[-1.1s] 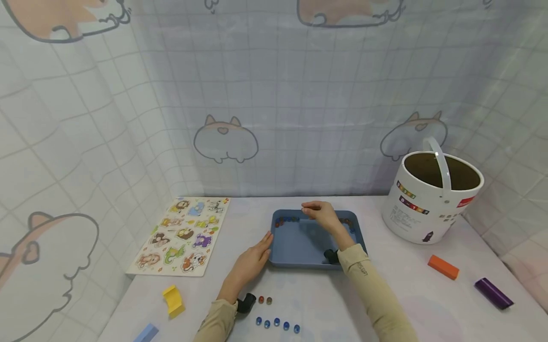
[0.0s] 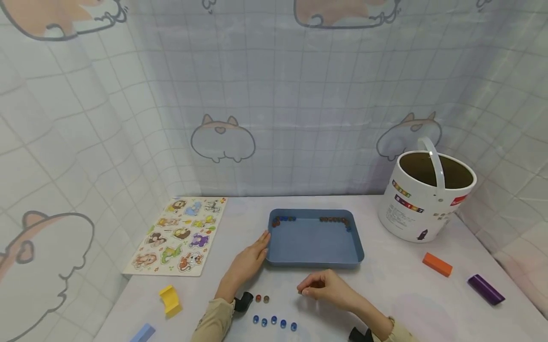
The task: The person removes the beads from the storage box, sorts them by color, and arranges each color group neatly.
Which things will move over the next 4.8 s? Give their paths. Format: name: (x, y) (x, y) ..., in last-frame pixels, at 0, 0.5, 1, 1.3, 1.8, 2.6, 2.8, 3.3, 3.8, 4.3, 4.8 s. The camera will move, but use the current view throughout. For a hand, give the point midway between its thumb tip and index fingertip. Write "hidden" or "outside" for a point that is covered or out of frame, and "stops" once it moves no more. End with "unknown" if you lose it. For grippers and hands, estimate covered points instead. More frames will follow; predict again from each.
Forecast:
blue glass bead: (300, 293) (303, 320) stops
blue glass bead: (294, 219) (294, 219) (294, 219) (294, 219) (294, 219) (294, 219) (293, 218) (293, 219) (297, 214) (307, 228) (308, 288)
right hand: (292, 294) (293, 325) (292, 309) (296, 264) (296, 206) (285, 214) (284, 217) (286, 223) (290, 215) (300, 229) (302, 289)

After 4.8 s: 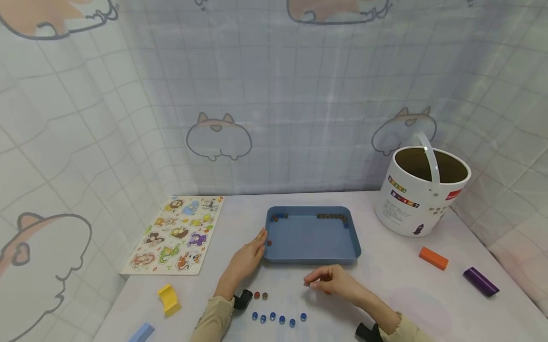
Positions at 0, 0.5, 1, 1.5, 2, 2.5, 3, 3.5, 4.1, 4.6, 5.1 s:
blue glass bead: (306, 284) (312, 317) stops
red glass bead: (275, 217) (275, 217) (275, 217) (275, 217) (275, 217) (275, 217) (274, 219) (274, 221) (287, 227) (284, 289) (273, 297)
right hand: (300, 286) (303, 320) (306, 301) (304, 236) (286, 199) (268, 211) (267, 221) (266, 222) (280, 229) (277, 290) (265, 301)

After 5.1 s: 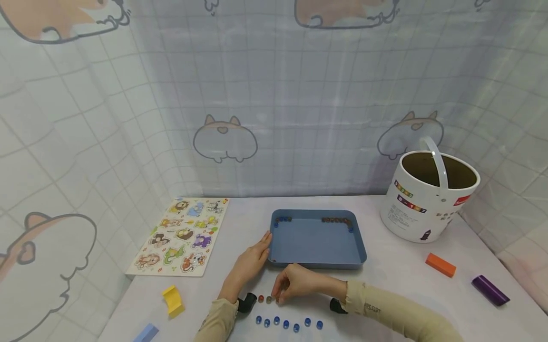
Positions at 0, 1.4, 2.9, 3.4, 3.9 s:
red glass bead: (272, 256) (274, 256) (287, 303) stops
right hand: (269, 304) (266, 261) (280, 306) (290, 259) (305, 203)

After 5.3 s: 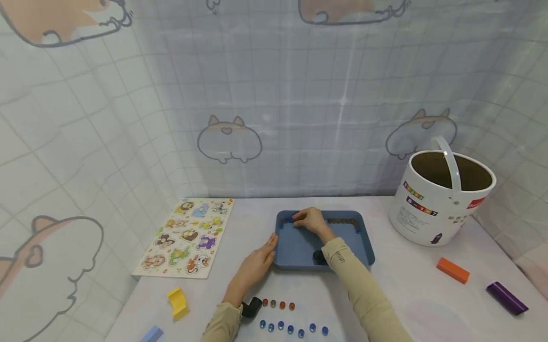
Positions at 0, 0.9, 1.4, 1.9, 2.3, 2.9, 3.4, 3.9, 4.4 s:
red-green glass bead: (295, 222) (307, 235) (301, 292) (299, 307) stops
right hand: (286, 222) (300, 237) (294, 295) (291, 311) (292, 299) (293, 216) (283, 213) (276, 226) (273, 228)

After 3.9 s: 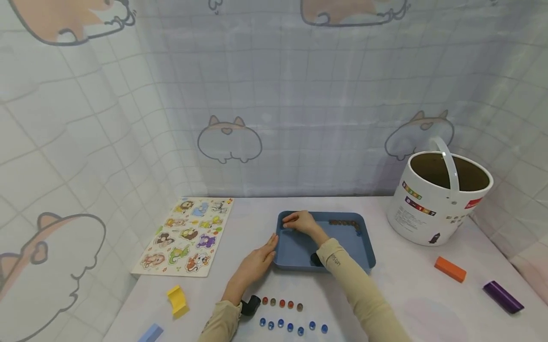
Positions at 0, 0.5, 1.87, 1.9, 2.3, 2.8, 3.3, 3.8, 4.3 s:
blue glass bead: (283, 226) (282, 227) (333, 299) (334, 302) (334, 328) stops
right hand: (276, 225) (273, 227) (326, 297) (326, 301) (327, 331) (329, 314) (349, 244) (344, 211) (329, 204)

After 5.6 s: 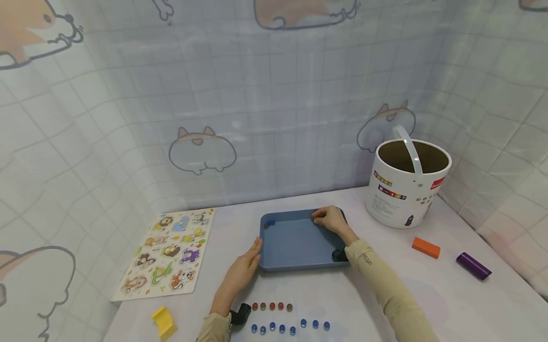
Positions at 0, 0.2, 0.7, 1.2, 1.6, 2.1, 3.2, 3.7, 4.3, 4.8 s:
red-green glass bead: (316, 219) (313, 214) (311, 212) (307, 265) (298, 299) (298, 305) stops
right hand: (307, 219) (305, 214) (305, 212) (300, 266) (292, 302) (291, 302) (307, 209) (305, 215) (308, 223) (305, 217)

